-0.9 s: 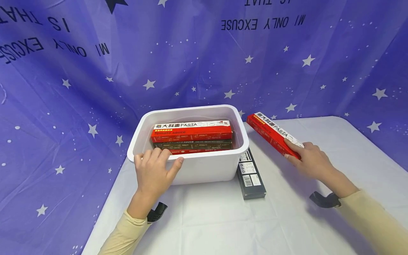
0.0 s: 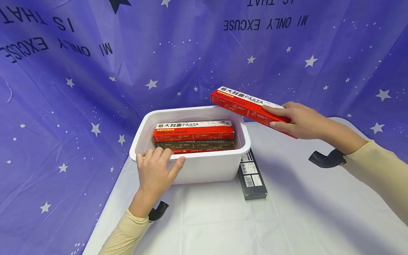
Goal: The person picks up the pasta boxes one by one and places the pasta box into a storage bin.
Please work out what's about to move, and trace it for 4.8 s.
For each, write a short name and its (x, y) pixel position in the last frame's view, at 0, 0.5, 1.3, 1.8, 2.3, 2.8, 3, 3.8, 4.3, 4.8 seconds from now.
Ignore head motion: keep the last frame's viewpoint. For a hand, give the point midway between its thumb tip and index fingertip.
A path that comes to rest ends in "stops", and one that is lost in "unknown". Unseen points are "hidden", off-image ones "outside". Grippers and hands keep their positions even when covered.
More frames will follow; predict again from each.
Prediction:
red and white pasta box: (254, 110) (217, 117) (197, 143) (194, 145) (194, 146) (195, 146) (195, 147) (195, 152) stops
right hand: (268, 118) (233, 123) (203, 147) (199, 149) (200, 151) (201, 153) (201, 153) (203, 146) (223, 130) (256, 124)

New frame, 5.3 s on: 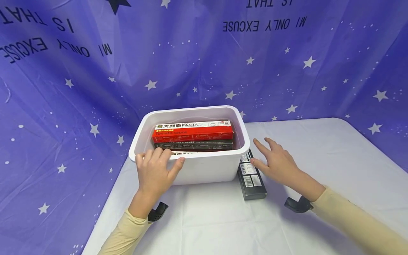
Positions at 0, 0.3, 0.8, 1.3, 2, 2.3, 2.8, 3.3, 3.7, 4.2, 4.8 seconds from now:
black pasta box with white labels: (250, 173) (250, 173) (249, 174) (251, 173) (260, 164) (262, 162) (262, 161) (262, 160) (265, 154) (271, 133) (260, 107)
right hand: (253, 149) (247, 162) (243, 173) (247, 173) (262, 172) (266, 169) (265, 168) (265, 167) (271, 162) (281, 144) (276, 119)

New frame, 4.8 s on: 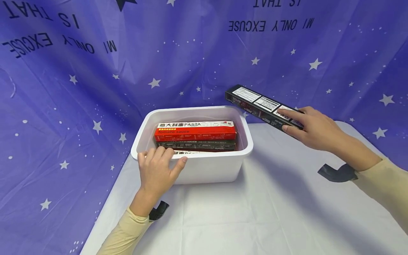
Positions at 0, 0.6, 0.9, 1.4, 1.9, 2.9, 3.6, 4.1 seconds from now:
black pasta box with white labels: (265, 108) (219, 119) (201, 130) (192, 143) (191, 146) (192, 148) stops
right hand: (280, 120) (240, 124) (222, 132) (206, 145) (204, 149) (206, 153) (206, 148) (207, 142)

